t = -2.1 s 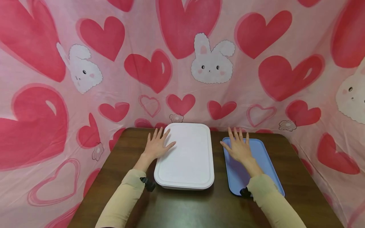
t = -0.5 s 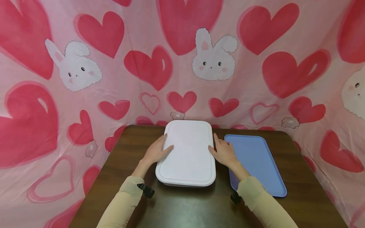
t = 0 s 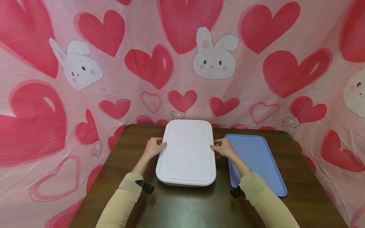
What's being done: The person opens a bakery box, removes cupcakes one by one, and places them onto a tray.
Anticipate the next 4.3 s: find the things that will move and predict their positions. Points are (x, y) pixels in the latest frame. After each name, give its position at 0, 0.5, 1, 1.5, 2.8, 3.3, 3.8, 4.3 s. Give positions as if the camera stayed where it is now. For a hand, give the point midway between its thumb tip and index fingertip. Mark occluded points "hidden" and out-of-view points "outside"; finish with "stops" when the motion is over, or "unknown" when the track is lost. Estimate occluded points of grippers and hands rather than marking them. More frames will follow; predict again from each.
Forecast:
white rectangular box lid: (187, 151) (186, 150) (183, 151) (179, 148) (153, 150) (143, 154) (135, 155) (133, 149)
left hand: (164, 142) (163, 143) (159, 143) (154, 143) (129, 146) (119, 149) (113, 152) (113, 149)
right hand: (213, 145) (211, 146) (208, 144) (204, 141) (177, 141) (167, 142) (158, 146) (147, 150)

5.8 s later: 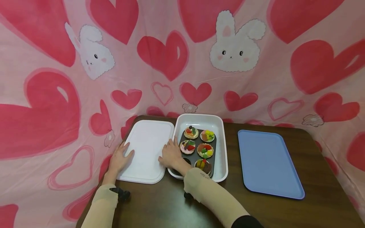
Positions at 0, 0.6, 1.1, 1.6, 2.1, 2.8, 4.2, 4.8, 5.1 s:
left hand: (129, 147) (136, 145) (150, 143) (165, 149) (176, 160) (182, 165) unknown
right hand: (161, 154) (162, 143) (174, 138) (186, 135) (199, 133) (204, 135) (204, 137) (205, 136) (207, 134)

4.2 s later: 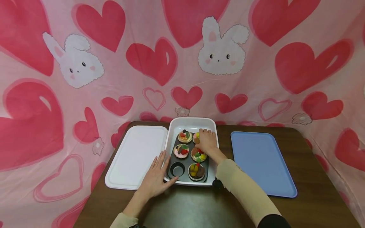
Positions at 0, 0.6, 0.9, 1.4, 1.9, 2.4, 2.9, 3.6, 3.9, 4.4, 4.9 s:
pink cupcake with yellow fruit topping: (200, 137) (200, 136) (202, 135) (206, 135) (211, 135) (224, 133) (235, 134) (248, 134) (254, 134) (261, 135) (262, 135)
right hand: (197, 140) (198, 138) (200, 136) (204, 136) (211, 135) (225, 134) (236, 134) (250, 134) (256, 134) (265, 136) (267, 136)

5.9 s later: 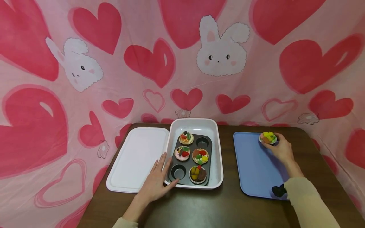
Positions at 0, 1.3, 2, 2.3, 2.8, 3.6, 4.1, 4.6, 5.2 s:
right hand: (271, 138) (266, 142) (241, 146) (229, 148) (210, 154) (201, 158) (201, 159) (203, 160) (202, 155)

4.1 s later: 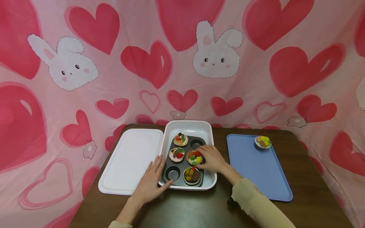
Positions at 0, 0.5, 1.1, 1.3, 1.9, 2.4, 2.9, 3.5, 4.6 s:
brown cupcake with red and yellow fruit: (194, 158) (197, 157) (196, 153) (198, 150) (208, 146) (217, 148) (227, 147) (234, 146) (240, 141)
right hand: (196, 160) (197, 160) (196, 156) (199, 152) (209, 146) (218, 148) (227, 148) (235, 146) (242, 142)

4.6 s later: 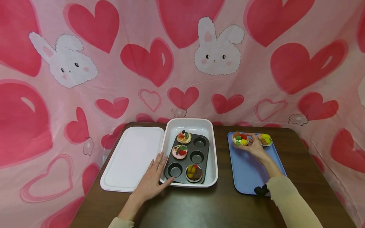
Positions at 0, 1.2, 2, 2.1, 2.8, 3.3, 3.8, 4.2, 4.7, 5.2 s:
right hand: (243, 140) (241, 140) (243, 141) (242, 140) (239, 146) (227, 154) (218, 159) (208, 166) (197, 171) (192, 173)

